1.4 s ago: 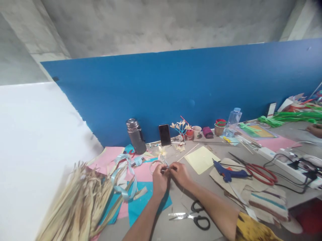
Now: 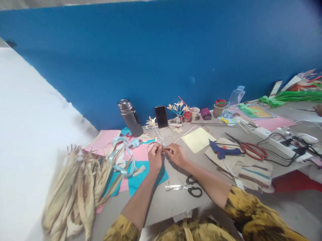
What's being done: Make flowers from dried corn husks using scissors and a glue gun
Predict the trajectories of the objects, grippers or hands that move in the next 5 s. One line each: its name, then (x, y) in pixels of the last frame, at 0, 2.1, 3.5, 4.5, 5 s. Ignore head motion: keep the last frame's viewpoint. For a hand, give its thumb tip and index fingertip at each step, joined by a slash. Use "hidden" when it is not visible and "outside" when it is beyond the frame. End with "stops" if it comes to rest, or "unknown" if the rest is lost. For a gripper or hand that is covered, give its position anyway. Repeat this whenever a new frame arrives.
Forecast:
corn husk flower on white stem: (155, 129) (162, 139) (157, 130) (158, 112) (165, 114)
left hand: (161, 146)/(163, 148) (167, 148)/(164, 153) (167, 147)/(166, 146) (161, 133)/(162, 133) (169, 130)/(169, 129)
right hand: (166, 151)/(164, 152) (167, 151)/(164, 153) (167, 145)/(164, 146) (170, 146)/(167, 150) (172, 146)/(170, 150)

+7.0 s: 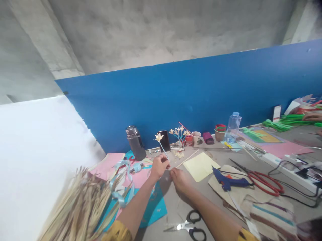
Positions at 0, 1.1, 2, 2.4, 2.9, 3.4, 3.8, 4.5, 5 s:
corn husk flower on white stem: (162, 145) (168, 140) (167, 136) (170, 135) (175, 136) stops
left hand: (169, 162)/(168, 162) (173, 157)/(172, 156) (172, 151)/(172, 151) (173, 150)/(173, 150) (177, 151)/(177, 151) (176, 151)/(177, 151) (171, 151)/(173, 151) (129, 194)/(132, 202) (143, 197)/(146, 199)

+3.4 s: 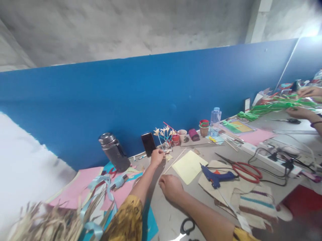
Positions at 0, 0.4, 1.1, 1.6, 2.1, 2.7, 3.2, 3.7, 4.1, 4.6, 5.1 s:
small corn husk piece: hidden hidden hidden hidden (146, 193) (150, 197) (149, 196) (152, 187) (150, 189) (152, 191) (152, 191)
left hand: (164, 155)/(164, 155) (158, 156)/(160, 156) (106, 227)/(112, 234) (128, 222)/(131, 223) (144, 191)/(141, 190) (144, 197)/(146, 203) (146, 200)/(149, 200) (145, 191)/(148, 197) (149, 195)/(147, 201) (152, 197)/(150, 200) (150, 198)/(149, 202)
right hand: (161, 183)/(160, 186) (162, 181)/(161, 184) (164, 174)/(163, 179) (161, 186)/(158, 186) (148, 197)/(150, 200) (153, 196)/(155, 200) (152, 197)/(154, 201) (156, 185)/(152, 186) (154, 184)/(153, 191) (150, 192)/(156, 196) (150, 192)/(156, 196)

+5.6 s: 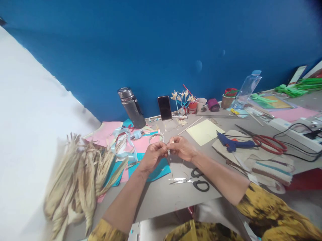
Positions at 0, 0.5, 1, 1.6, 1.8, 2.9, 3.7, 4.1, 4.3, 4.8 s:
left hand: (169, 148)/(166, 151) (164, 146)/(163, 149) (169, 147)/(166, 150) (165, 145)/(162, 148) (165, 143)/(163, 148) (167, 144)/(165, 149) (171, 149)/(167, 152) (170, 148)/(167, 152) (169, 148)/(166, 152) (160, 145)/(158, 143)
right hand: (167, 147)/(172, 146) (173, 135)/(174, 138) (166, 147)/(172, 145) (175, 134)/(174, 136) (166, 147)/(170, 140) (168, 147)/(171, 141) (169, 143)/(169, 144) (170, 140)/(170, 143) (171, 140)/(172, 142) (170, 139)/(174, 141)

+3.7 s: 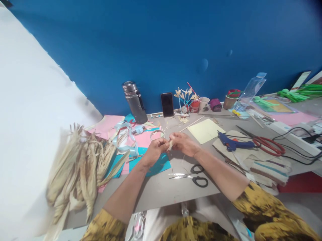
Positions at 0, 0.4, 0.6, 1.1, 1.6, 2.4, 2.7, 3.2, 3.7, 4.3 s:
small corn husk piece: (170, 144) (172, 144) (171, 144) (171, 136) (170, 138) (162, 133) (160, 132) (156, 133) (160, 135) (174, 134)
black-handled scissors: (190, 175) (190, 175) (190, 175) (190, 175) (190, 175) (190, 175) (190, 174) (195, 170) (194, 146) (185, 124)
left hand: (172, 144)/(168, 147) (172, 144)/(168, 148) (172, 143)/(167, 147) (162, 140)/(160, 139) (162, 138)/(163, 140) (164, 138)/(160, 139) (161, 138)/(157, 137) (158, 136)/(155, 138) (162, 140)/(158, 141) (174, 141)/(172, 141)
right hand: (171, 138)/(171, 139) (173, 136)/(172, 139) (173, 136)/(174, 138) (172, 135)/(176, 137) (172, 136)/(175, 138) (183, 140)/(185, 144) (204, 179)/(198, 173) (204, 174)/(201, 173) (196, 151)/(188, 155) (176, 134)/(179, 132)

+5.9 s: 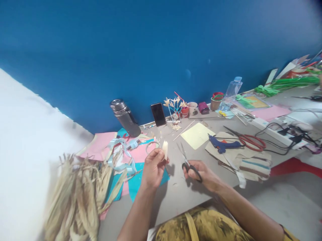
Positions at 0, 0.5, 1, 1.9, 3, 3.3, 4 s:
small corn husk piece: (165, 149) (174, 149) (174, 151) (173, 152) (176, 161) (170, 160) (169, 160)
black-handled scissors: (187, 163) (181, 164) (182, 165) (182, 166) (195, 153) (189, 165) (185, 176)
left hand: (164, 151)/(163, 155) (174, 151)/(172, 156) (174, 152)/(172, 158) (172, 155)/(169, 159) (169, 157)/(172, 157) (169, 159)/(165, 162) (165, 160)/(161, 162)
right hand: (187, 173)/(185, 175) (184, 172)/(181, 179) (179, 174)/(183, 180) (180, 176)/(184, 182) (183, 162)/(185, 159) (183, 172)/(183, 170) (188, 191)/(188, 191)

